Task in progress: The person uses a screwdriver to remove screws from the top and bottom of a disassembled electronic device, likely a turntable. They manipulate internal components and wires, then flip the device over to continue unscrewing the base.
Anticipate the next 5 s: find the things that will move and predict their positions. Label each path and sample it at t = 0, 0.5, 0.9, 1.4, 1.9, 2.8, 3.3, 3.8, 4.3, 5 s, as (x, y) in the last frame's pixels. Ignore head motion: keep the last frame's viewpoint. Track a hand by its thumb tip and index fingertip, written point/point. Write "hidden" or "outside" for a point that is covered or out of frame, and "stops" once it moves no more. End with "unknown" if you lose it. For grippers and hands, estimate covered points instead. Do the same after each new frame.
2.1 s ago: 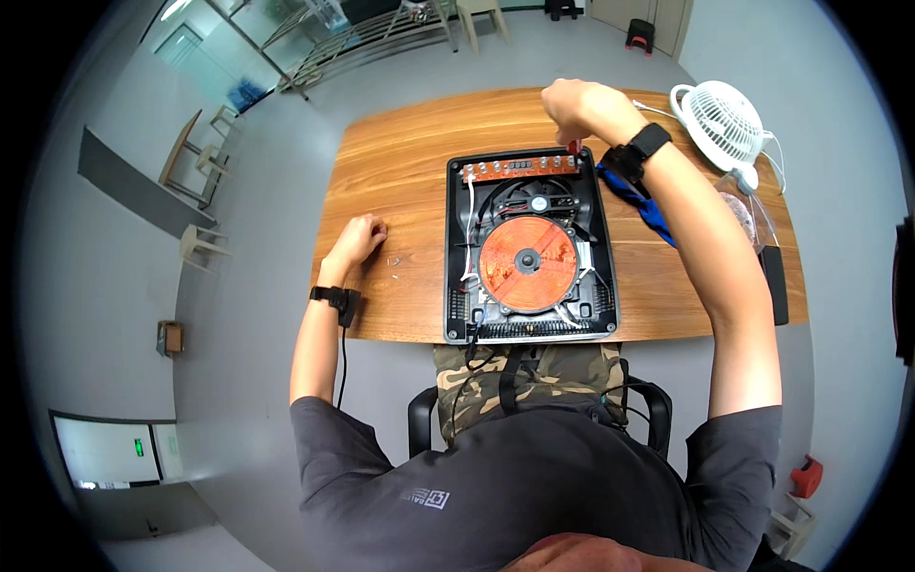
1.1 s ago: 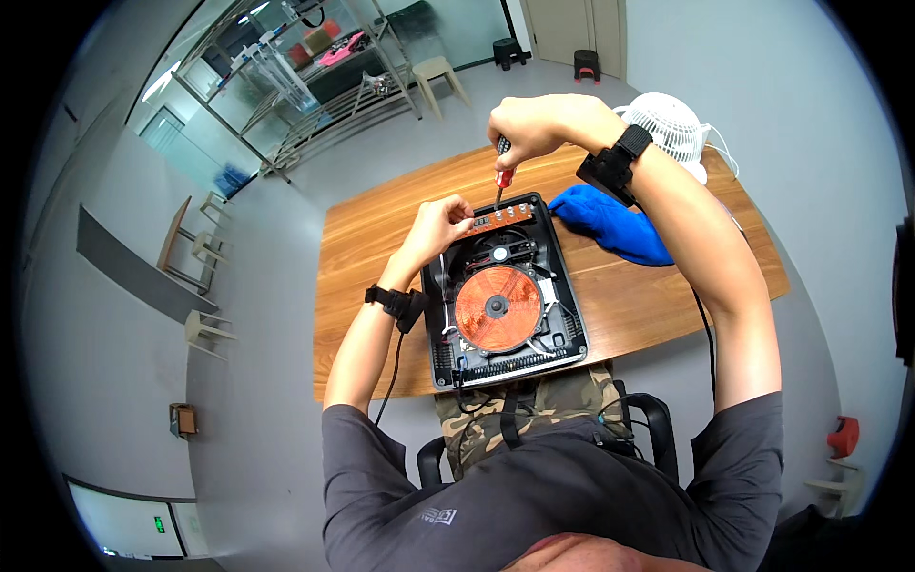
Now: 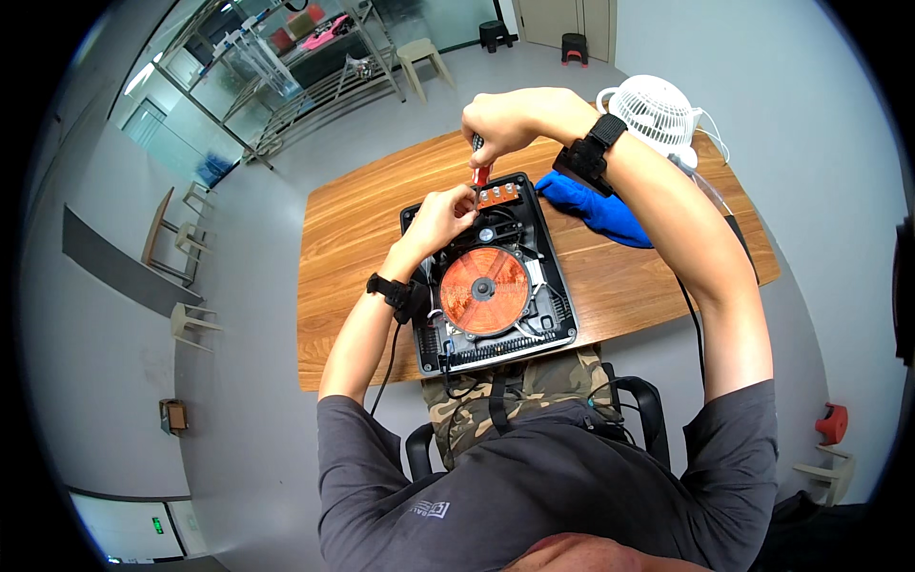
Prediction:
red-handled screwdriver: (480, 172) (492, 165) (517, 143) (513, 149) (510, 151) (501, 153) stops
left hand: (473, 214)/(472, 205) (484, 215)/(480, 201) (489, 208)/(487, 185) (483, 209)/(490, 197) stops
right hand: (479, 166)/(492, 149) (483, 156)/(502, 141) (507, 135)/(516, 117) (510, 144)/(515, 129) (504, 147)/(509, 134) (477, 132)/(485, 130) (481, 129)/(492, 131) (478, 137)/(490, 128) (482, 144)/(481, 127) (488, 142)/(484, 130)

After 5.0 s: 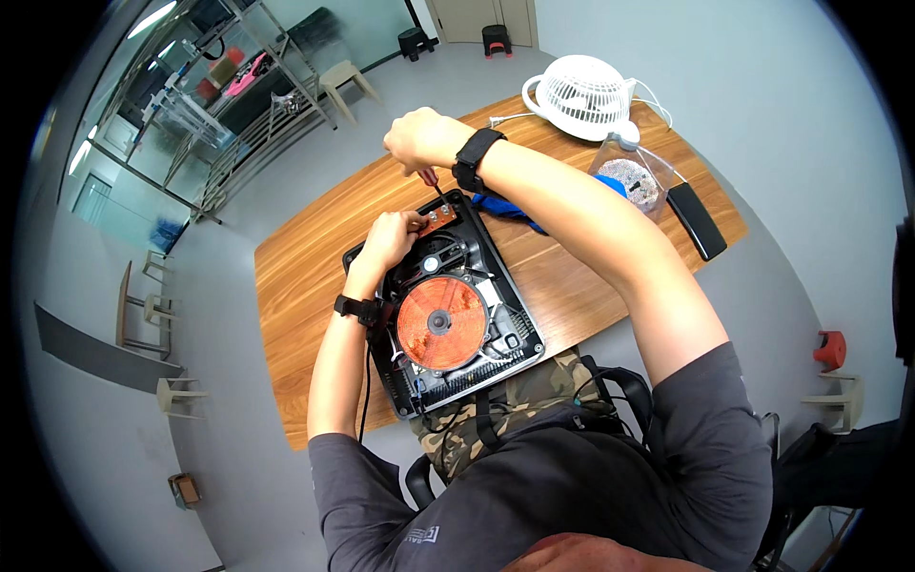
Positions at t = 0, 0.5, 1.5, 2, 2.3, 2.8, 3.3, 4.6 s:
right hand: (413, 167)/(408, 154) (413, 161)/(412, 156) (403, 167)/(411, 154) (418, 159)/(424, 155) (426, 173)/(427, 162) (421, 163)/(419, 151) (403, 161)/(424, 162) (427, 164)/(438, 167)

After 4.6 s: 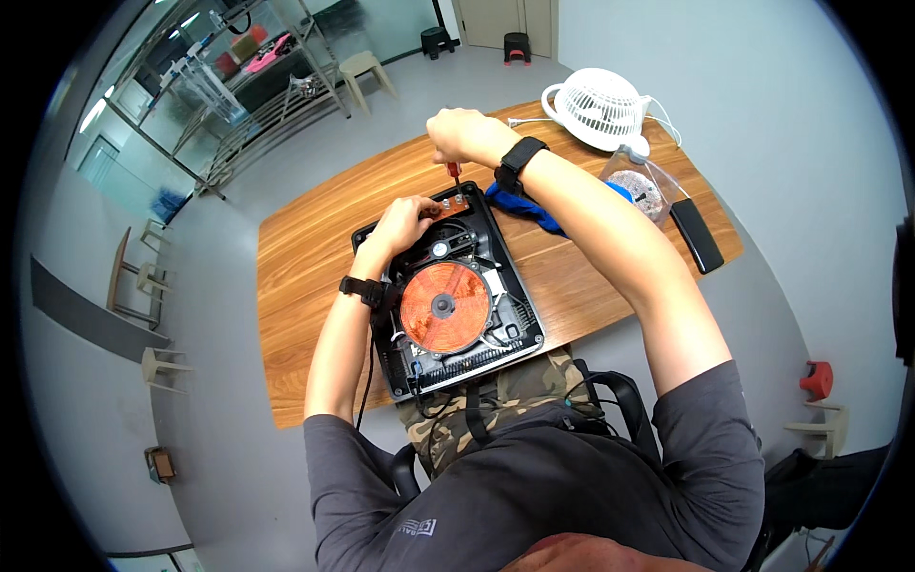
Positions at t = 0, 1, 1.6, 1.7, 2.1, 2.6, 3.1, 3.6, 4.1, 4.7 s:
red-handled screwdriver: (453, 167) (435, 175) (433, 179) (426, 183) (415, 197) (220, 356) (238, 387) (281, 374) (289, 371) (287, 379)
left hand: (428, 222)/(438, 208) (312, 322)/(312, 315) (333, 326)/(329, 320) (332, 322)/(329, 318) (340, 291)/(339, 284) (295, 234)/(330, 245) (295, 285)/(302, 296) (315, 331)/(308, 338) (321, 329)/(311, 339) (326, 311)/(316, 323)
right hand: (446, 153)/(456, 157) (446, 151)/(462, 147) (439, 150)/(458, 144) (439, 154)/(458, 152) (427, 161)/(438, 145) (294, 250)/(294, 220) (323, 315)/(312, 288) (490, 216)/(508, 200) (498, 220)/(513, 220) (495, 221)/(510, 223)

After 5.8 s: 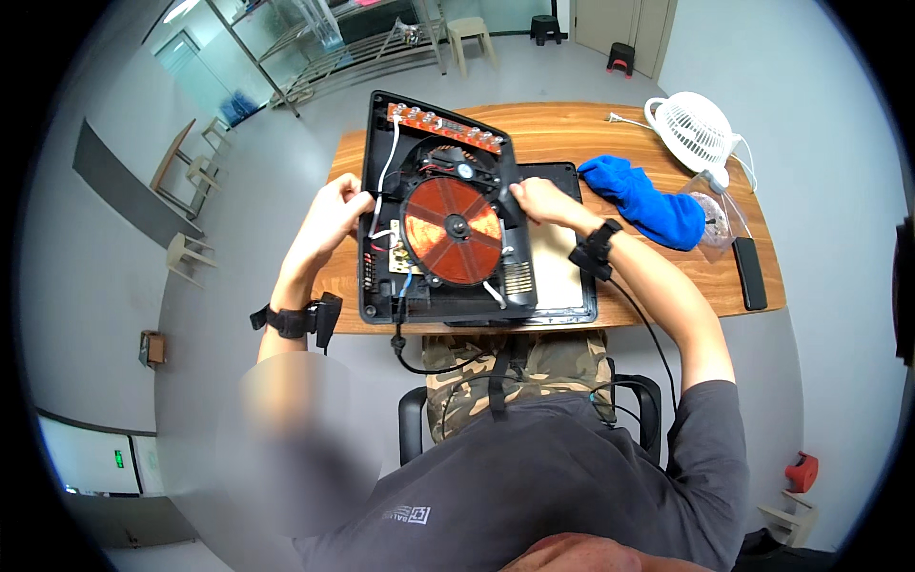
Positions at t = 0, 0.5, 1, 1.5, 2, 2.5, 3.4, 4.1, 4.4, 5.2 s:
black induction cooker base with copper coil: (446, 214) (392, 213) (398, 208) (413, 199) (495, 217) (510, 227) (516, 242) stops
black power cord: (405, 365) (405, 365) (405, 365) (405, 365) (405, 365) (405, 365) (405, 365) (405, 365) (405, 365) (548, 327)
left hand: (370, 198)/(363, 201) (337, 174)/(327, 179) (367, 163)/(348, 168) (418, 148)/(385, 151) (556, 185)/(538, 166) (474, 193)/(452, 194) (477, 236)/(447, 213) (475, 245)/(447, 215) (503, 301)/(500, 286) (538, 345)/(540, 333)
right hand: (510, 183)/(527, 213) (439, 214)/(458, 238) (453, 227)/(458, 230) (466, 194)/(481, 206) (542, 121)/(548, 151) (559, 164)/(572, 181) (561, 203)/(581, 191) (566, 201)/(582, 219) (563, 202)/(584, 221) (560, 196)/(576, 225)

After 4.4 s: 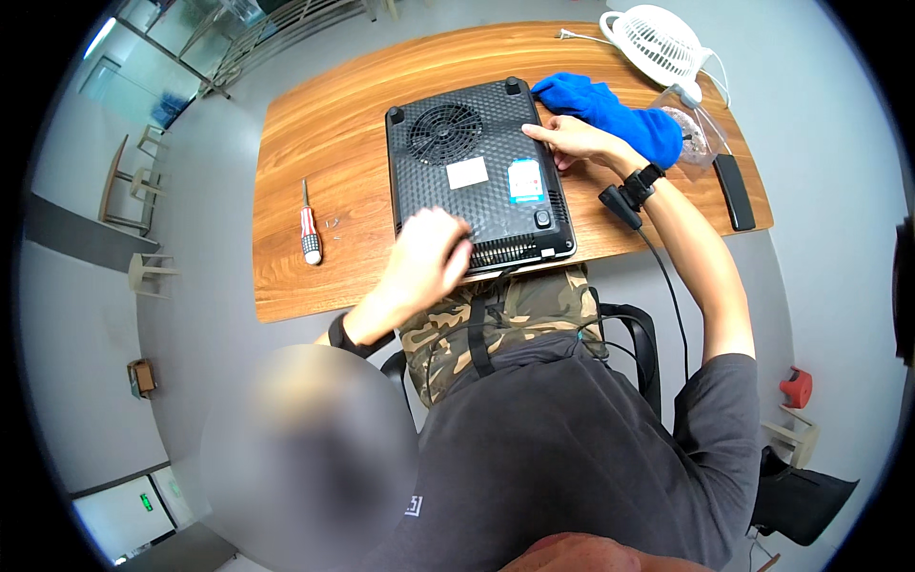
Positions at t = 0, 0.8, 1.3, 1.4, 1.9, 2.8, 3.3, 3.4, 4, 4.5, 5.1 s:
black power cord: (493, 285) (523, 270) (533, 268) (540, 268) (555, 302) (556, 298) (557, 298) (558, 299) (556, 300) (561, 298) (563, 298)
left hand: (466, 249)/(460, 233) (514, 290)/(514, 276) (514, 293)/(531, 273) (521, 296)/(537, 276) (543, 295)/(548, 277) (546, 297)/(550, 281) (549, 296)/(551, 278) (548, 296)/(551, 278) (546, 297)/(550, 280) (549, 296)/(552, 281) (552, 293)/(558, 276)
right hand: (519, 127)/(546, 145) (515, 121)/(537, 151) (515, 123)/(539, 152) (514, 122)/(534, 149) (514, 123)/(532, 145) (513, 125)/(537, 153) (516, 127)/(541, 150) (515, 127)/(542, 152) (512, 139)/(536, 156) (512, 156)/(539, 131) (514, 169)/(532, 138)

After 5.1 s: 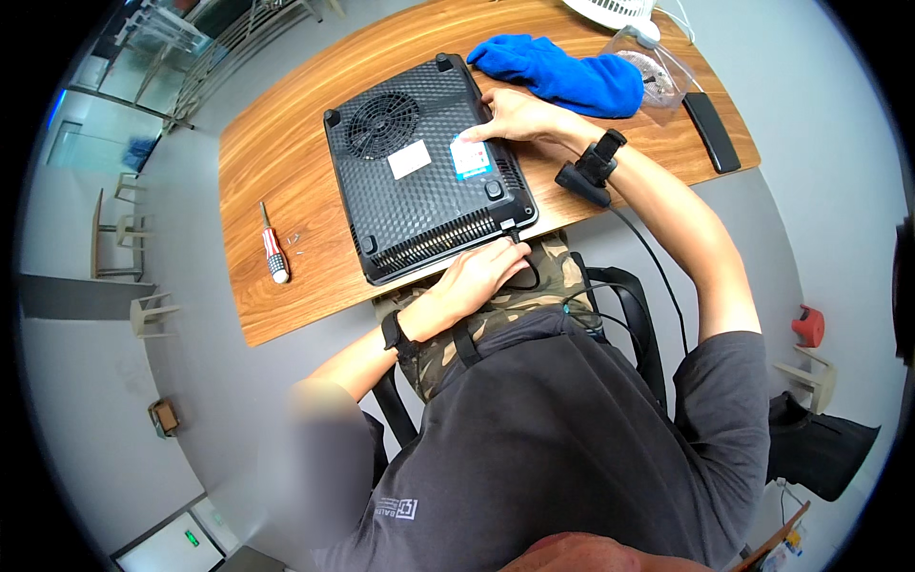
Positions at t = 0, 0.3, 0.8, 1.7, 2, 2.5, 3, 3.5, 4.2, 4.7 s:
black power cord: (536, 273) (533, 274) (531, 271) (520, 264) stops
left hand: (524, 270)/(526, 252) (521, 270)/(523, 251) (524, 270)/(527, 249) (517, 270)/(524, 251) (438, 211)/(438, 171) (433, 252)/(444, 180) (436, 244)/(448, 178) (456, 242)/(480, 181) (407, 215)/(411, 172) (394, 271)/(367, 197)
right hand: (459, 147)/(478, 110) (460, 145)/(480, 104) (465, 128)/(482, 94) (469, 134)/(486, 103) (466, 134)/(484, 101) (462, 135)/(482, 99) (464, 136)/(479, 99) (456, 135)/(477, 98) (474, 150)/(476, 96) (523, 211)/(493, 120)

